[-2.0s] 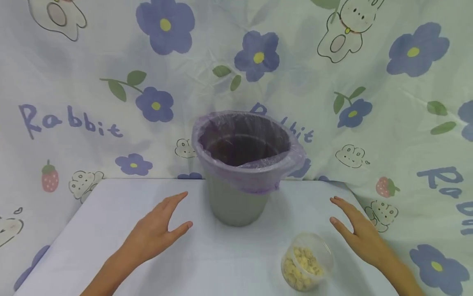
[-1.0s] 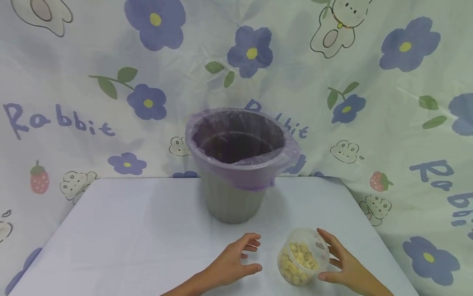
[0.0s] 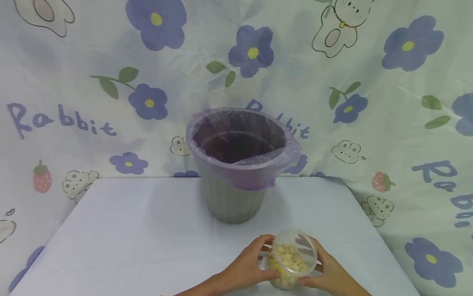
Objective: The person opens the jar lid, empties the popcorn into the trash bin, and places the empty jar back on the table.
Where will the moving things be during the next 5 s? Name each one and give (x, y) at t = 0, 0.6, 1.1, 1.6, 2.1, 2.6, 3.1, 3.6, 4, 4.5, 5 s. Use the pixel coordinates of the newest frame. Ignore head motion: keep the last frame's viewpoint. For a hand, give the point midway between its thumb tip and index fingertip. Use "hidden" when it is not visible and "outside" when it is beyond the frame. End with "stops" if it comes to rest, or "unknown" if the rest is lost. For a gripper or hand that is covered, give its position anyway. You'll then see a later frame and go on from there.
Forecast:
clear plastic jar: (290, 261) (269, 248) (253, 236) (248, 229) (248, 235) (246, 226) (249, 241) (248, 228) (250, 237) (248, 228) (249, 231)
clear round lid: (295, 252) (273, 238) (255, 226) (251, 220) (251, 227) (248, 217) (251, 231) (251, 219) (252, 228) (250, 219) (251, 222)
yellow popcorn: (288, 263) (266, 251) (251, 239) (245, 233) (246, 240) (244, 231) (247, 247) (245, 233) (247, 244) (245, 233) (246, 238)
left hand: (272, 257) (254, 245) (242, 235) (238, 229) (240, 236) (238, 227) (239, 240) (238, 230) (239, 239) (238, 229) (239, 233)
right hand: (292, 257) (270, 245) (253, 233) (248, 223) (246, 228) (248, 222) (249, 227) (247, 224) (250, 228) (245, 224) (252, 226)

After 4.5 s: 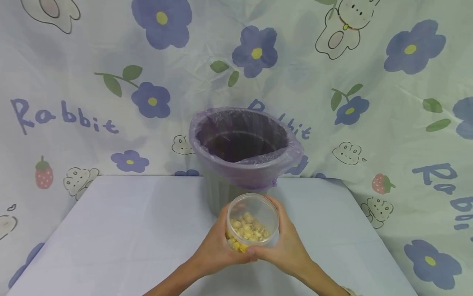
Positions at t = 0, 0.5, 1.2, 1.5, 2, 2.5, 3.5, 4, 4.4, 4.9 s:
clear plastic jar: (250, 227) (251, 230) (252, 229) (253, 225) (252, 226) (253, 231) (235, 231) (220, 225) (217, 222) (215, 223)
clear round lid: (253, 218) (254, 221) (255, 220) (257, 217) (256, 218) (257, 222) (297, 211) (299, 239) (298, 248) (300, 251)
yellow popcorn: (247, 232) (248, 237) (248, 236) (250, 231) (249, 233) (251, 239) (233, 238) (217, 230) (216, 228) (213, 229)
left hand: (240, 228) (241, 232) (240, 231) (243, 229) (242, 230) (243, 233) (225, 233) (209, 226) (208, 224) (204, 224)
right hand: (248, 223) (255, 225) (255, 221) (252, 221) (254, 221) (255, 222) (291, 210) (294, 235) (292, 248) (294, 239)

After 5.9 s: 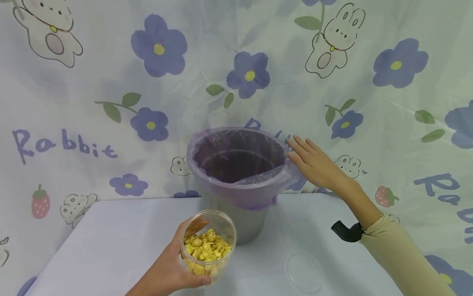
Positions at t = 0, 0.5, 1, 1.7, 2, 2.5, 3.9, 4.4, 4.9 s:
clear plastic jar: (208, 243) (187, 225) (164, 165) (186, 131) (191, 133) (194, 133) (199, 135) (199, 136) (202, 137)
yellow popcorn: (207, 250) (185, 231) (160, 173) (181, 138) (189, 139) (200, 143) (205, 146) stops
left hand: (198, 247) (179, 227) (152, 169) (174, 134) (185, 136) (190, 136) (195, 137) stops
right hand: (282, 148) (272, 149) unknown

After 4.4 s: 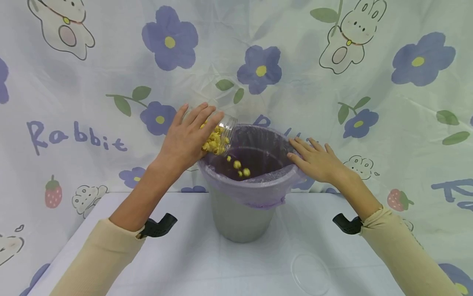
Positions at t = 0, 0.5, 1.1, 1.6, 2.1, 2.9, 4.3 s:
clear plastic jar: (208, 132) (211, 133) (213, 134) (218, 137) (219, 136) (223, 135) (229, 138)
yellow popcorn: (216, 141) (216, 142) (217, 142) (220, 145) (221, 145) (226, 150) hidden
left hand: (204, 132) (205, 130) (207, 127) (211, 128) (211, 129) (212, 130) (219, 137)

